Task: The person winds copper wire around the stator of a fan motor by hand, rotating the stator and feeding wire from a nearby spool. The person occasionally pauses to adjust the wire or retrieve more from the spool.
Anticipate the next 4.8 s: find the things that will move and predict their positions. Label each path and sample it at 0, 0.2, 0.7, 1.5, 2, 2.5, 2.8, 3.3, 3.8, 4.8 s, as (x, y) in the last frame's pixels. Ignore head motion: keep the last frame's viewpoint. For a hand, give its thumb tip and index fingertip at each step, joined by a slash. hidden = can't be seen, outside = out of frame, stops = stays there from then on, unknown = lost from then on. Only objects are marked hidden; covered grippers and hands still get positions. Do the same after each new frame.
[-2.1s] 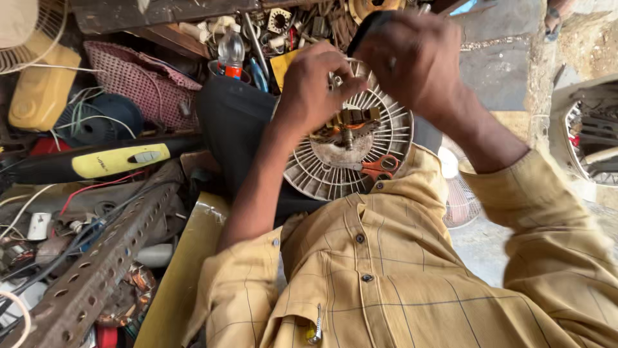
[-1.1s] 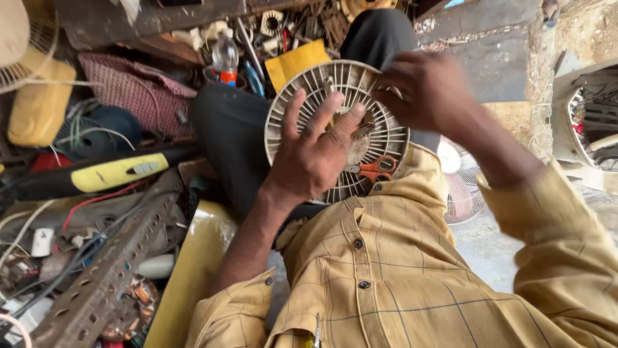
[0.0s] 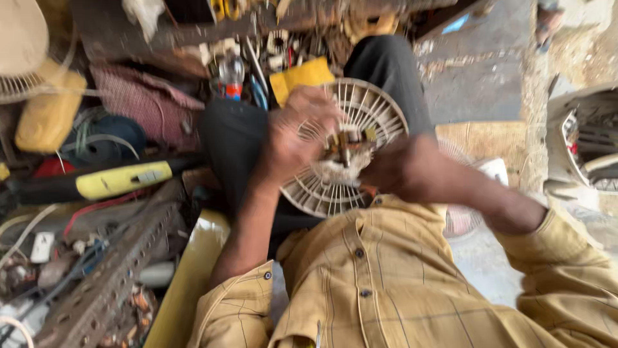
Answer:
thin copper wire: (358, 178) (362, 112) (382, 150) (355, 103) (431, 160) (349, 78) (369, 166) (351, 167) (347, 90) (369, 117)
left hand: (343, 115)/(347, 105) (346, 160)/(345, 158) (347, 151)/(354, 153) (344, 161)/(344, 158) (355, 165)/(357, 151) (354, 107)/(338, 103) (346, 150)/(353, 146) (356, 129)/(353, 120) (355, 106)/(337, 106) (347, 164)/(345, 161)
right hand: (379, 173)/(374, 182) (376, 106)/(377, 102) (388, 154)/(379, 152) (363, 101)/(365, 97) (441, 141)/(450, 141) (364, 85)/(369, 84) (376, 175)/(369, 165) (366, 163)/(374, 164) (352, 110)/(361, 117) (373, 116)/(374, 113)

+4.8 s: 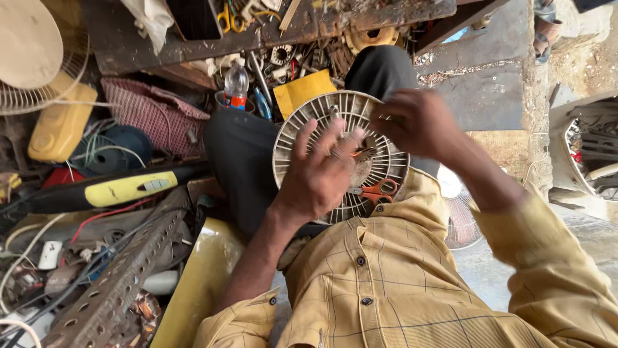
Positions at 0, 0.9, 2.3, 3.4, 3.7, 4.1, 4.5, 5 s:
fan motor stator with copper coils: (353, 149) (346, 149) (335, 150) (349, 146) (350, 149) (344, 149) (351, 147) (347, 150)
thin copper wire: (371, 126) (352, 92) (344, 166) (363, 120) (398, 132) (357, 189) (377, 135) (363, 196)
left hand: (349, 171)/(347, 169) (360, 112)/(341, 115) (352, 135)/(354, 128) (345, 154)/(345, 146) (359, 154)/(357, 152) (333, 127)/(334, 123) (343, 167)/(348, 164) (340, 135)/(340, 130)
right hand: (374, 124)/(376, 122) (359, 103)/(357, 102) (355, 165)/(357, 162) (369, 121)/(368, 115) (404, 131)/(405, 129) (362, 200)/(364, 193) (387, 127)/(389, 125) (370, 207)/(371, 200)

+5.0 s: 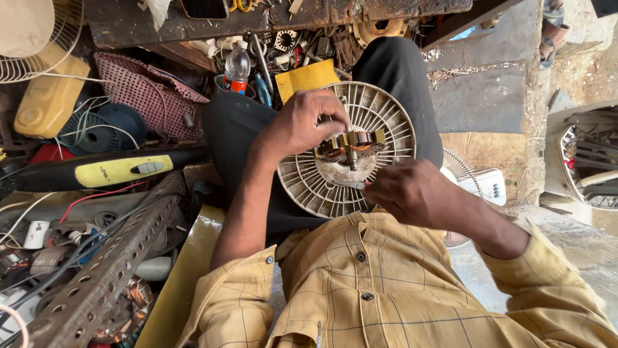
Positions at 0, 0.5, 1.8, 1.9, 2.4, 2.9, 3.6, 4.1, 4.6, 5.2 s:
thin copper wire: (364, 191) (362, 103) hidden hidden hidden hidden (350, 172) (360, 82) (373, 115) (380, 125)
left hand: (345, 128)/(344, 123) (344, 156)/(344, 146) (356, 125)/(342, 119) (356, 120)/(343, 119) (345, 163)/(334, 125) (349, 169)/(344, 149) (352, 136)/(351, 131) (340, 116)/(341, 113) (356, 168)/(354, 168) (358, 169)/(361, 160)
right hand: (371, 202)/(371, 196) (365, 105)/(368, 102) (385, 108)/(361, 105) (388, 110)/(364, 107) (364, 160)/(359, 135) (377, 140)/(362, 140) (354, 170)/(359, 167) (369, 89)/(371, 86) (377, 116)/(381, 112) (378, 124)/(387, 123)

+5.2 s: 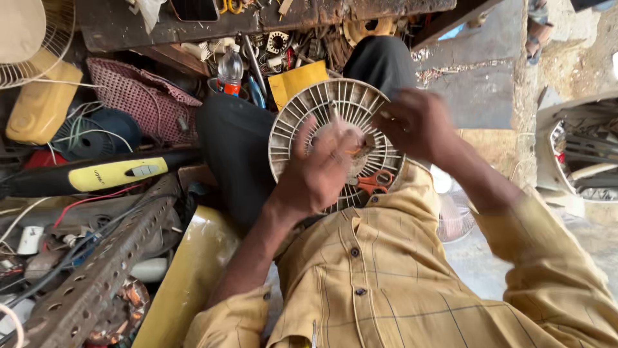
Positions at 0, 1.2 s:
thin copper wire: (372, 122) (394, 100)
right hand: (370, 121)/(378, 120) (398, 100)/(402, 98)

